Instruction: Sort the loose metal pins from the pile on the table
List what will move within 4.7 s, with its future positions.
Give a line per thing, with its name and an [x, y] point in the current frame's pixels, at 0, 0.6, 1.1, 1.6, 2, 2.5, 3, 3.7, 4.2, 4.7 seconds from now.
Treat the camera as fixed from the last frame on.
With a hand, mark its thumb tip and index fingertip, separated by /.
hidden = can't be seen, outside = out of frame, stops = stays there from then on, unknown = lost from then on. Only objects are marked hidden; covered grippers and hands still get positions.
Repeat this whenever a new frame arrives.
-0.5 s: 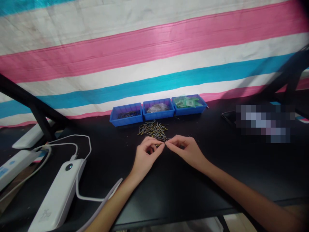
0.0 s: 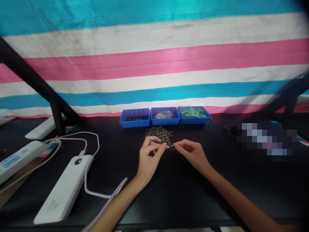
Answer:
dark metal pin: [172, 146] [157, 135] [131, 109] hidden hidden hidden hidden hidden hidden hidden
thin metal pin: [163, 144] [167, 149] [169, 148] [171, 146] [169, 147] [170, 146] [167, 144] [166, 143] stops
left hand: [165, 146]/[168, 146] [165, 147]/[169, 152] [163, 148]/[164, 145] [166, 150]/[167, 144] [169, 153]/[172, 145] [169, 153]/[172, 145] [166, 148]/[169, 150] [160, 143]/[164, 142] [160, 143]/[164, 143] [163, 145]/[165, 140]
right hand: [175, 147]/[174, 147] [159, 136]/[158, 134] [140, 117]/[138, 109] [168, 133]/[162, 134] [170, 145]/[162, 144] [173, 145]/[166, 143] [174, 145]/[169, 143] [178, 145]/[175, 142] [177, 145]/[173, 145] [178, 145]/[173, 142]

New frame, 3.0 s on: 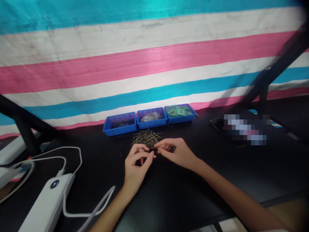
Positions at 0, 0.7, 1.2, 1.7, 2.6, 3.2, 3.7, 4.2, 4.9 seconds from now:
thin metal pin: [153, 150] [152, 149] [151, 149] [151, 147] [161, 156] [158, 151] [156, 154] [156, 151] hidden
left hand: [152, 154]/[155, 156] [145, 149]/[150, 148] [145, 150]/[150, 149] [149, 151]/[151, 145] [161, 159]/[161, 156] [156, 155]/[156, 153] [156, 155]/[155, 153] [155, 154]/[155, 153] [139, 149]/[146, 160]
right hand: [160, 150]/[155, 148] [167, 148]/[163, 145] [166, 148]/[162, 148] [167, 147]/[162, 144] [159, 151]/[155, 151] [161, 151]/[157, 149] [157, 159]/[157, 163] [159, 152]/[157, 151] [140, 140]/[140, 139]

